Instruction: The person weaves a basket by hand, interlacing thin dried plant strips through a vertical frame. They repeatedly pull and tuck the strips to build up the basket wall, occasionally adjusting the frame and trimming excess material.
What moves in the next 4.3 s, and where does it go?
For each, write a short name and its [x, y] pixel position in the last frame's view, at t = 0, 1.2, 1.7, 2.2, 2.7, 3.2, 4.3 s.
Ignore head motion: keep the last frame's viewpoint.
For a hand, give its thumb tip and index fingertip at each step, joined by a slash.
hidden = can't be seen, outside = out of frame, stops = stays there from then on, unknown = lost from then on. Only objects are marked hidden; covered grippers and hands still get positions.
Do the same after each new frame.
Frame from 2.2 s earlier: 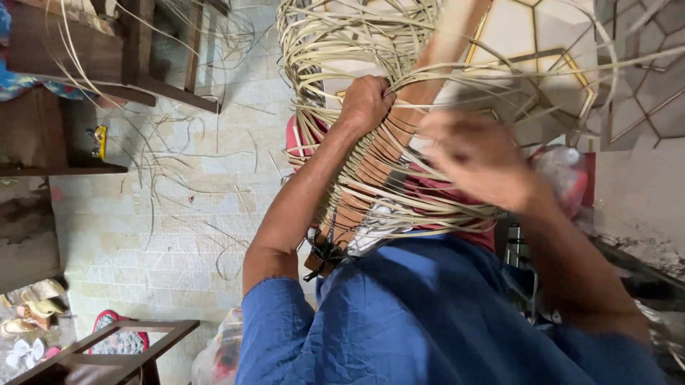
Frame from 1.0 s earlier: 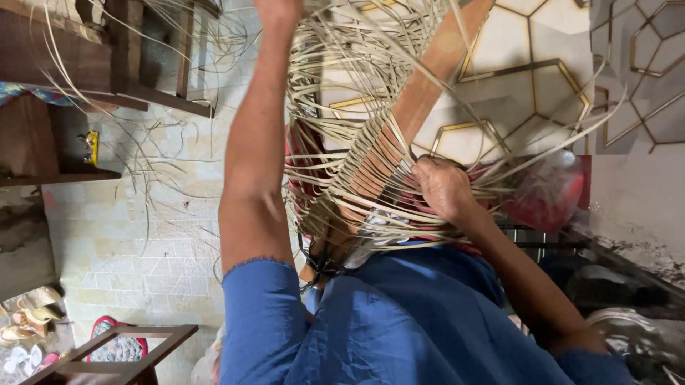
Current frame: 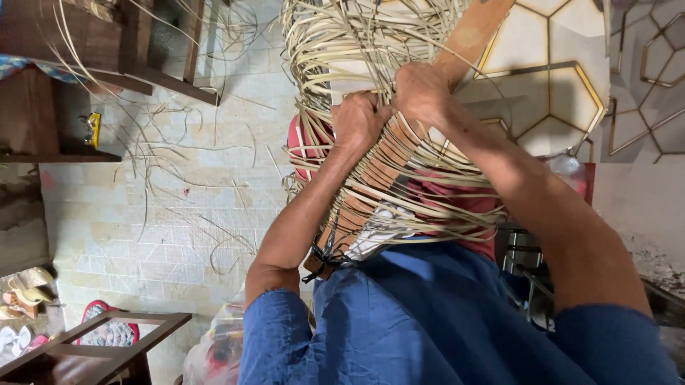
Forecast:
left hand: [401, 105]/[375, 121] [325, 71]/[317, 71] [379, 108]/[375, 114] [369, 110]/[377, 115] [382, 108]/[376, 115] [385, 107]/[383, 110] [389, 98]/[376, 115]
right hand: [405, 96]/[409, 105] [404, 79]/[400, 82] [403, 35]/[402, 34] [387, 68]/[386, 71] [387, 119]/[389, 130] [389, 116]/[389, 125] [395, 101]/[405, 111]

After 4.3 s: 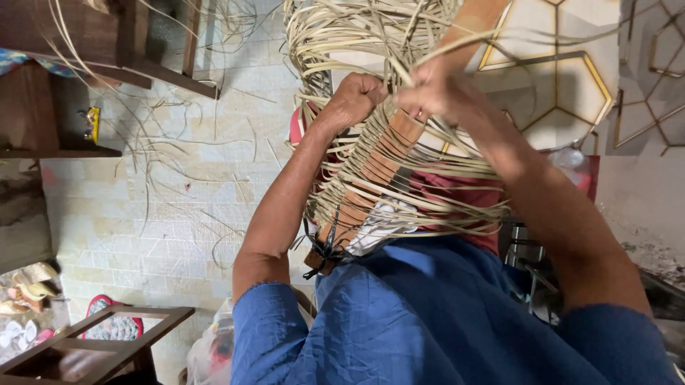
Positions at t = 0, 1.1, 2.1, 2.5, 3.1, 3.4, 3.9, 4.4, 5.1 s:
left hand: [389, 89]/[376, 107] [389, 102]/[380, 106] [395, 97]/[378, 104] [396, 100]/[386, 103] [404, 94]/[387, 102] [404, 91]/[388, 101] [401, 92]/[389, 96] [400, 98]/[388, 90] [407, 89]/[390, 96]
right hand: [395, 93]/[406, 103] [411, 57]/[398, 53] [407, 112]/[413, 107] [410, 64]/[412, 55] [406, 85]/[414, 81] [413, 102]/[424, 104] [411, 94]/[419, 99] [412, 58]/[415, 67] [405, 68]/[411, 64]

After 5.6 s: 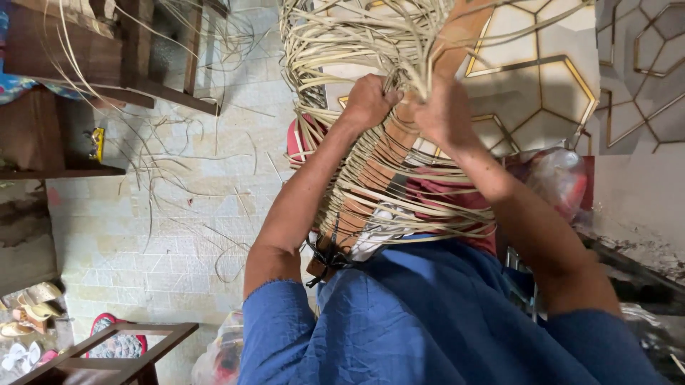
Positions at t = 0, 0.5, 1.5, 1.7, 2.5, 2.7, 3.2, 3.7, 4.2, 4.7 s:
long wooden weaving slat: [396, 135] [403, 135] [400, 135] [402, 127] [384, 152] [368, 165] [395, 141] [392, 139] [368, 180] [396, 146]
partly woven dried plant strips: [372, 126] [380, 124] [374, 125] [376, 121] [358, 147] [344, 163] [366, 132] [364, 131] [344, 176] [363, 150]
right hand: [415, 97]/[414, 79] [672, 92]/[675, 82] [424, 145]/[432, 152] [425, 143]/[436, 126] [384, 141]/[383, 132] [378, 162]/[376, 150] [390, 146]/[385, 118] [374, 143]/[380, 107] [376, 222]/[407, 198] [424, 241]/[428, 239]

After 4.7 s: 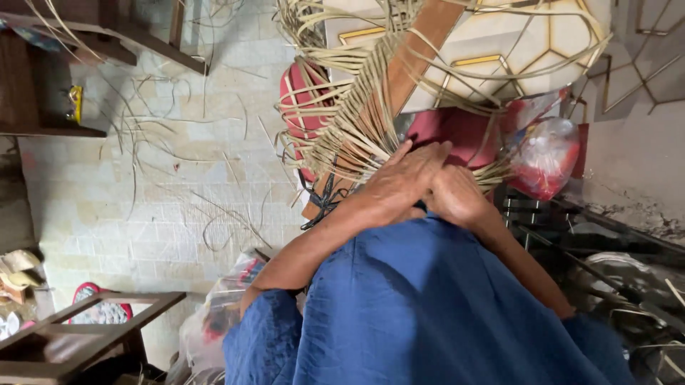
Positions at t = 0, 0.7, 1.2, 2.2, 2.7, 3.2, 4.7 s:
long wooden weaving slat: [401, 83] [449, 32] [398, 98] [406, 71] [398, 81] [354, 109] [397, 93]
partly woven dried plant strips: [366, 88] [369, 78] [345, 119] [356, 73] [342, 73] [300, 122] [345, 71]
left hand: [424, 216]/[447, 153] [483, 253]/[498, 21] [181, 184]/[174, 173] [352, 190]/[346, 155] [342, 199]/[321, 144] [316, 194]/[281, 140] [378, 87]/[355, 98]
right hand: [425, 189]/[428, 188] [551, 133]/[538, 135] [379, 77]/[378, 53] outside outside [430, 77]/[420, 83] [498, 120]/[496, 125]

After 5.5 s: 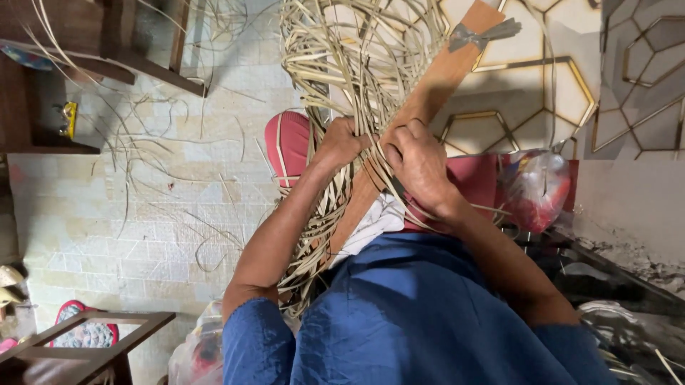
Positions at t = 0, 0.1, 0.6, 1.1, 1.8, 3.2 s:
long wooden weaving slat: [396, 139] [396, 138] [402, 134] [398, 139] [388, 148] [381, 155]
partly woven dried plant strips: [348, 112] [347, 108] [360, 111] [356, 118] [342, 122] [335, 141]
left hand: [375, 139]/[375, 139] [372, 142]/[373, 141] [381, 138]/[374, 141] [367, 123]/[360, 132] [374, 139]/[366, 128] [159, 124]/[59, 173]
right hand: [384, 146]/[394, 139] [378, 129]/[382, 132] [578, 89]/[571, 85] [680, 74]/[682, 80] [377, 134]/[374, 127] [382, 120]/[393, 139]

